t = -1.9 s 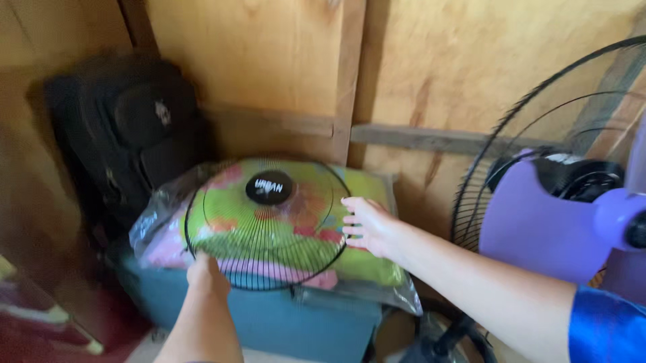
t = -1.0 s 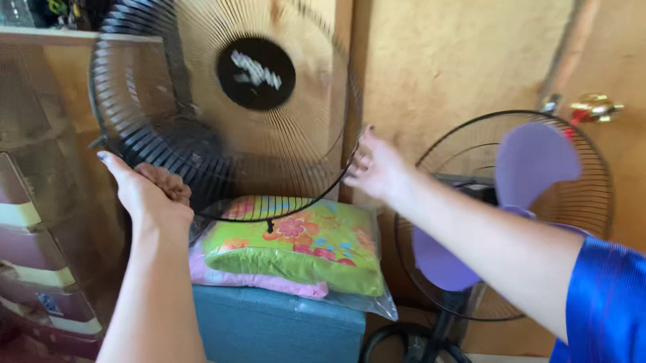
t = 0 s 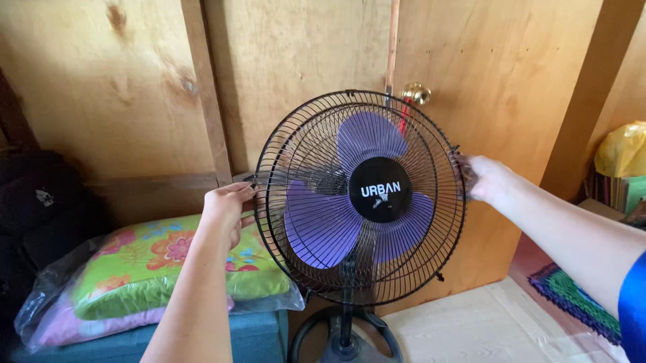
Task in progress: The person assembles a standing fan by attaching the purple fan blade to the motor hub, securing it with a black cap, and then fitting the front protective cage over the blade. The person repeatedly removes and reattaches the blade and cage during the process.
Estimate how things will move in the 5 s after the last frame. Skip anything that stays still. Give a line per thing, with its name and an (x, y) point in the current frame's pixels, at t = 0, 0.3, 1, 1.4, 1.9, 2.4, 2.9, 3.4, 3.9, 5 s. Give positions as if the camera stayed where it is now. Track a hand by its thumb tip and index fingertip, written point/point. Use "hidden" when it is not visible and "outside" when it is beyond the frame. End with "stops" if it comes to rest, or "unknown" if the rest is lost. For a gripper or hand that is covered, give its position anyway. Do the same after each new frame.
black wire front fan cage with URBAN logo: (378, 191) (381, 194) (383, 204) (383, 205) (382, 205) (383, 199) (380, 198) (379, 207) stops
left hand: (250, 190)/(253, 184) (260, 196)/(265, 191) (266, 202)/(271, 200) (268, 202)/(272, 203) (267, 203)/(269, 205) (265, 193)/(268, 192) (264, 194)/(268, 194) (265, 201)/(268, 201) stops
right hand: (460, 156)/(456, 158) (455, 159)/(450, 161) (452, 162)/(444, 161) (447, 161)/(439, 161) (447, 158)/(439, 157) (449, 157)/(439, 159) (445, 156)/(438, 159) (447, 162)/(441, 162) (446, 164)/(440, 163) (445, 167)/(440, 158)

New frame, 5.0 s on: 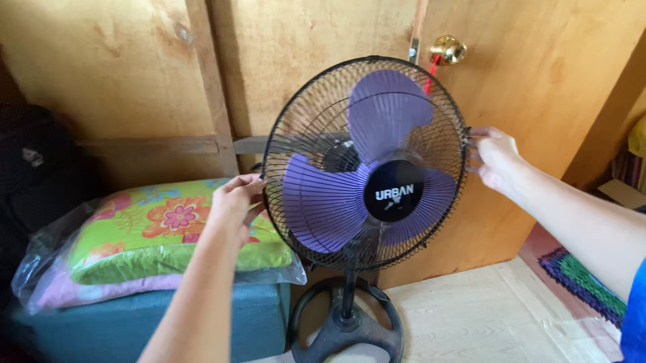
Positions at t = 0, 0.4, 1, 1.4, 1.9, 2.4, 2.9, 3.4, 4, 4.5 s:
left hand: (260, 179)/(262, 177) (255, 177)/(257, 175) (255, 177)/(256, 174) (253, 169)/(265, 169) (245, 161)/(271, 163) (254, 170)/(262, 167) (252, 173)/(278, 201) (257, 191)/(302, 209) (241, 146)/(248, 148) (270, 148)/(306, 144)
right hand: (473, 142)/(467, 131) (475, 145)/(470, 129) (472, 145)/(465, 125) (473, 145)/(466, 123) (473, 148)/(466, 125) (475, 147)/(467, 124) (474, 147)/(458, 161) (469, 167)/(444, 202) (476, 143)/(463, 167) (510, 120)/(470, 153)

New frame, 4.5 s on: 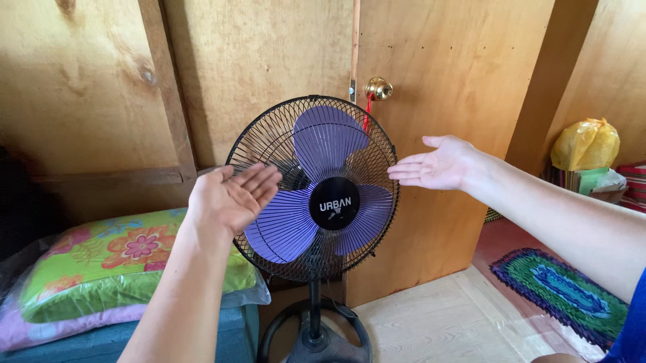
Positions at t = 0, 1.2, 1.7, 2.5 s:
left hand: (229, 170)/(261, 165) (216, 186)/(253, 178) stops

